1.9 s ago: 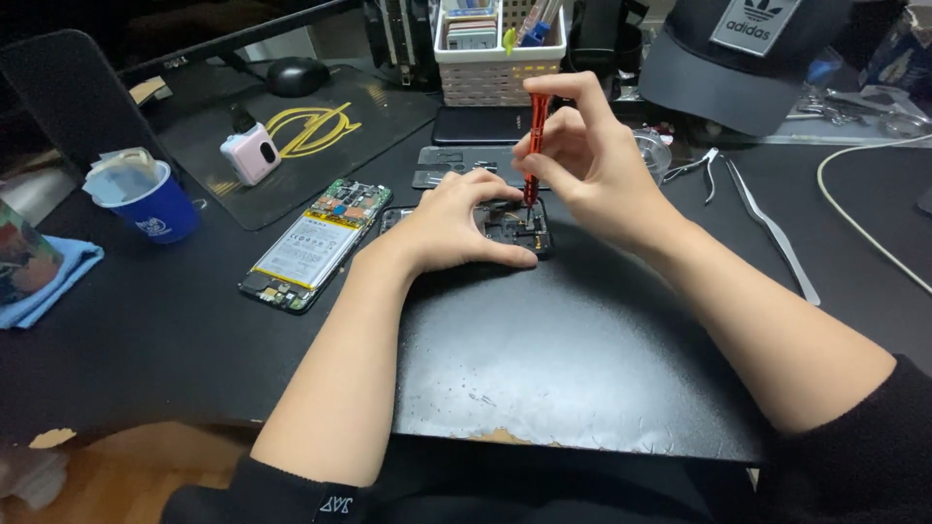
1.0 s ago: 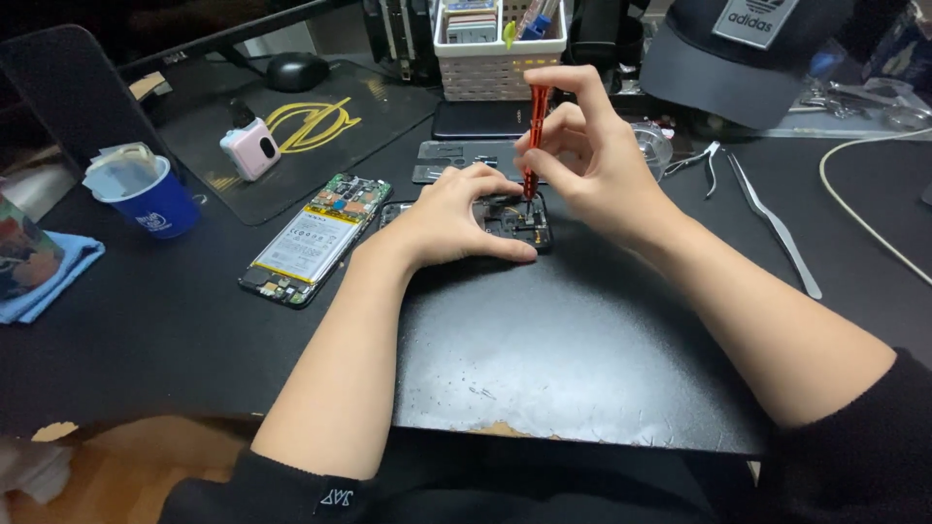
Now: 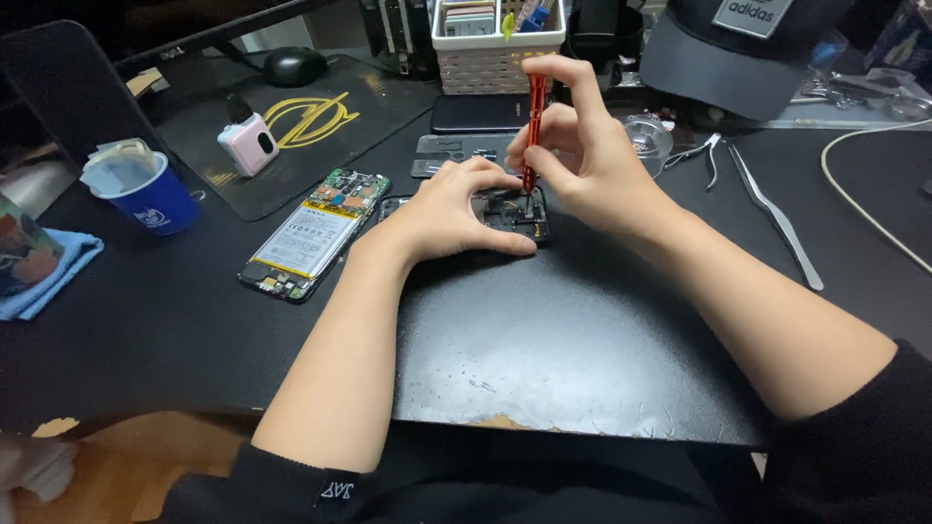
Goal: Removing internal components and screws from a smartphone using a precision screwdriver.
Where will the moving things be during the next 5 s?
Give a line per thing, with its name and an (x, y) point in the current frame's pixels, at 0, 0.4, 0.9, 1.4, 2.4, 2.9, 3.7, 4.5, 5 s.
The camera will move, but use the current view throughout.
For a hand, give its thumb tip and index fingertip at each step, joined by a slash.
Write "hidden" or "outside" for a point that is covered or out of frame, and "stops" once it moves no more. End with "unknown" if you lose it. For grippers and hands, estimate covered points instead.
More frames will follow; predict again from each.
left hand: (530, 254)/(525, 192) (531, 254)/(524, 188) (531, 255)/(526, 189) (531, 254)/(526, 190) (542, 217)/(532, 207) (551, 221)/(533, 214) stops
right hand: (531, 155)/(527, 70) (512, 163)/(528, 77) (523, 155)/(529, 69) (521, 150)/(543, 76) (528, 143)/(537, 70) (525, 142)/(543, 80) (525, 149)/(536, 78) (520, 159)/(535, 74) (540, 154)/(530, 70)

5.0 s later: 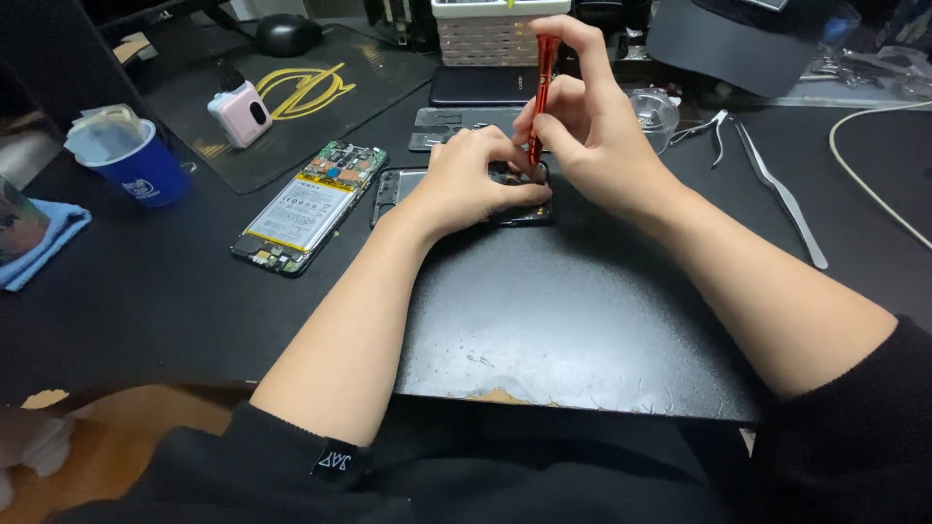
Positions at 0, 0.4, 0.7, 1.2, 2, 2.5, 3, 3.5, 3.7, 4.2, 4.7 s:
red precision screwdriver: (540, 99) (541, 101) (539, 99) (544, 100) (541, 100) (550, 89) (576, 66) (611, 44) (610, 42) (598, 60) (588, 75)
black phone midframe: (465, 196) (465, 196) (465, 196) (465, 196) (465, 196) (465, 196) (465, 196) (465, 196) (465, 196) (472, 198) (461, 104)
left hand: (549, 195)/(538, 187) (549, 195)/(537, 187) (547, 196)/(534, 188) (549, 233)/(539, 182) (549, 229)/(533, 185) (549, 213)/(537, 173) (540, 169)/(533, 164) (510, 150)/(509, 161) (512, 166)/(515, 169) (514, 236)/(519, 154) (497, 120)/(489, 98)
right hand: (543, 122)/(535, 30) (523, 121)/(537, 40) (537, 115)/(533, 35) (525, 121)/(547, 36) (531, 123)/(537, 33) (548, 105)/(557, 17) (567, 74)/outside (607, 38)/outside (607, 36)/outside (607, 36)/(601, 33) (607, 58)/(603, 72)

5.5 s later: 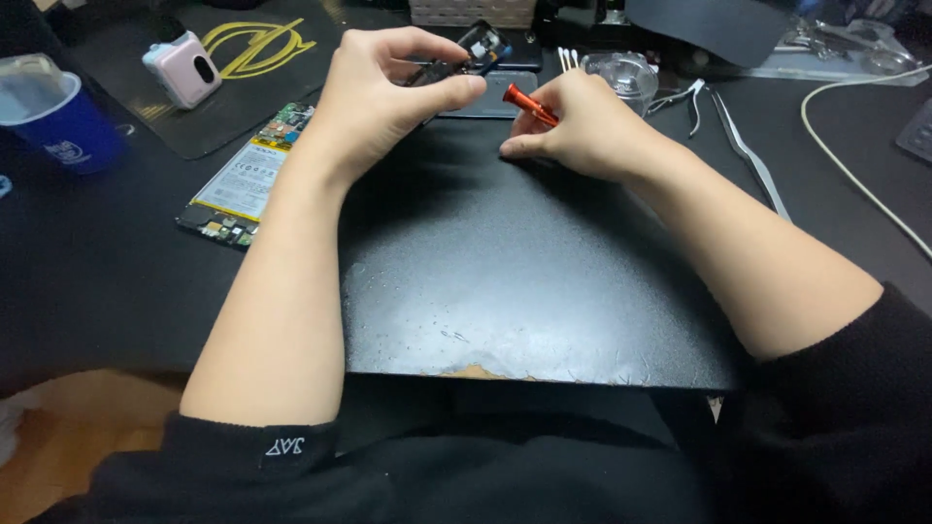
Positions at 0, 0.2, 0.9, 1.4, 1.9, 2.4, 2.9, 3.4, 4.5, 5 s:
red precision screwdriver: (536, 109) (532, 111) (539, 52) (511, 54) outside (561, 30) (561, 44) (557, 43) (536, 46) (532, 44)
black phone midframe: (434, 73) (442, 72) (440, 95) (443, 161) stops
left hand: (479, 85)/(471, 63) (485, 90)/(474, 67) (498, 137)/(484, 98) (505, 191)/(490, 148) (503, 190)/(494, 157) (511, 187)/(496, 136) (509, 188)/(506, 149) stops
right hand: (501, 154)/(518, 148) (502, 150)/(519, 146) (527, 76)/(534, 90) (511, 70)/(518, 70) (518, 5)/(509, 21) (565, 5)/outside (556, 26)/outside (546, 28)/outside (513, 59)/outside (527, 63)/outside

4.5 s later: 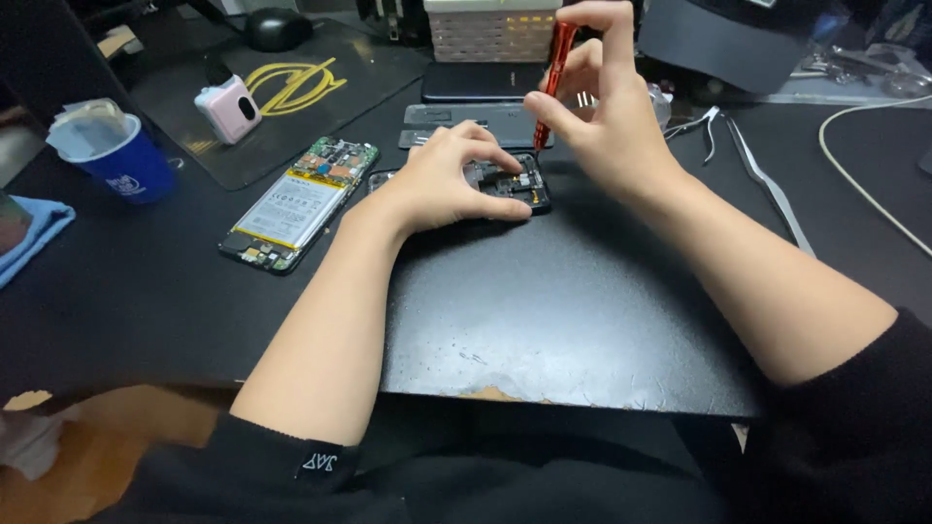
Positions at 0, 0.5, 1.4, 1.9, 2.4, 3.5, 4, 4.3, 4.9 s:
left hand: (526, 215)/(523, 181) (528, 215)/(524, 178) (529, 215)/(525, 178) (523, 190)/(524, 181) (533, 181)/(526, 184) (469, 102)/(465, 103) (471, 89)/(493, 41) (539, 192)/(520, 136) (546, 212)/(520, 150)
right hand: (531, 96)/(563, 28) (543, 100)/(551, 22) (521, 113)/(546, 27) (532, 106)/(557, 19) (530, 107)/(554, 17) (533, 109)/(557, 14) (534, 109)/(557, 16) (549, 105)/(547, 18) (552, 100)/(558, 18)

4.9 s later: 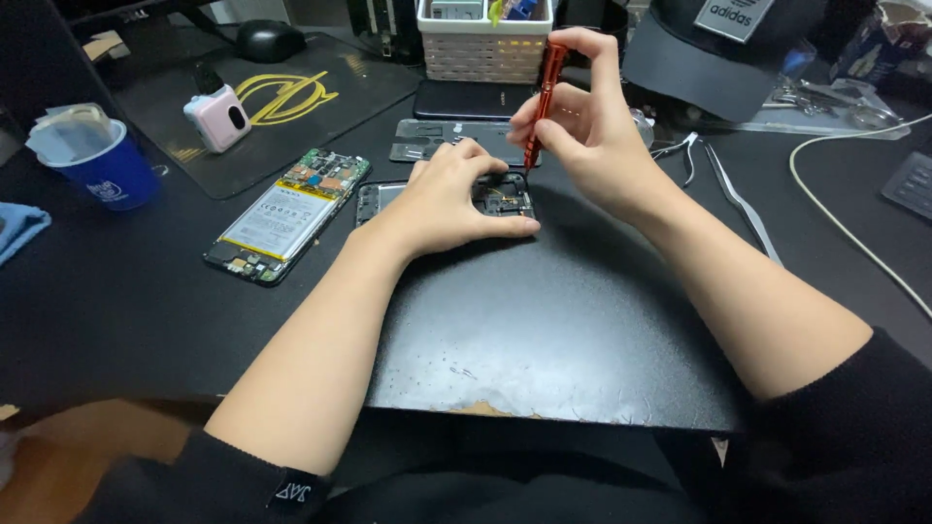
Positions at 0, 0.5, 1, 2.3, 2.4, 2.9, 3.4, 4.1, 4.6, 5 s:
red precision screwdriver: (543, 105) (543, 102) (550, 97) (544, 105) (546, 105) (549, 104) (576, 88) (589, 79) stops
left hand: (535, 229)/(509, 168) (534, 229)/(508, 169) (533, 232)/(509, 171) (506, 188)/(518, 184) (512, 188)/(517, 186) (521, 186)/(517, 195) (521, 178)/(507, 192) (523, 179)/(512, 185) (521, 176)/(513, 175) (509, 166)/(519, 170)
right hand: (542, 123)/(550, 46) (530, 122)/(551, 41) (531, 119)/(560, 39) (543, 128)/(552, 44) (543, 128)/(553, 44) (545, 121)/(563, 50) (572, 89)/(600, 48) (586, 77)/(612, 46) (587, 77)/(621, 22) (589, 74)/(619, 33)

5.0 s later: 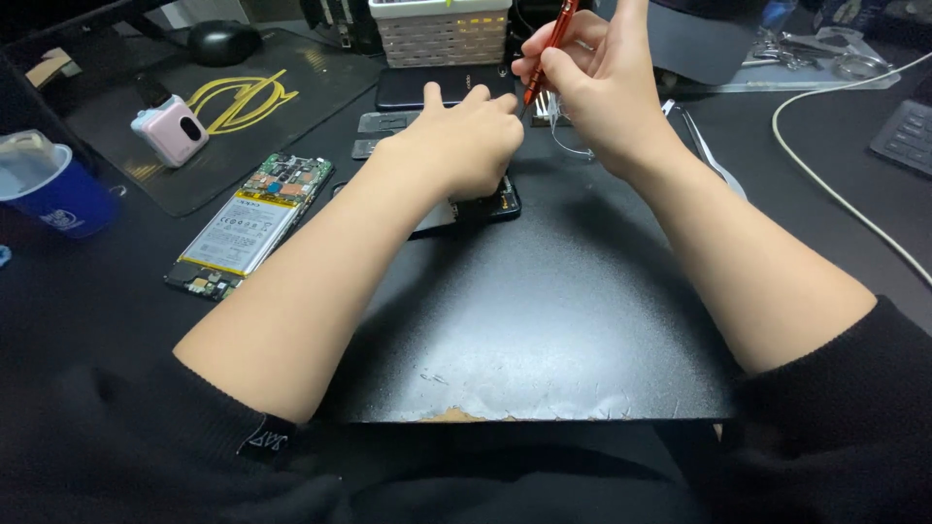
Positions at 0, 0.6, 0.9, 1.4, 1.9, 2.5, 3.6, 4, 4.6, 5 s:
red precision screwdriver: (552, 48) (552, 48) (555, 42) (568, 29) (574, 25) (548, 43) (515, 88) (500, 96) stops
black phone midframe: (430, 208) (430, 208) (430, 208) (430, 208) (430, 208) (430, 208) (416, 194) stops
left hand: (476, 154)/(489, 157) (470, 181)/(486, 178) (460, 169)/(485, 178) (429, 69)/(422, 90) (442, 111)/(447, 128) (464, 102)/(445, 106) (493, 215)/(477, 176) stops
right hand: (548, 49)/(574, 2) (546, 52)/outside (544, 54)/outside (559, 38)/outside (577, 22)/outside (539, 49)/outside (497, 100)/(522, 37) (478, 126)/(500, 41) (485, 123)/(498, 35) (491, 121)/(491, 37)

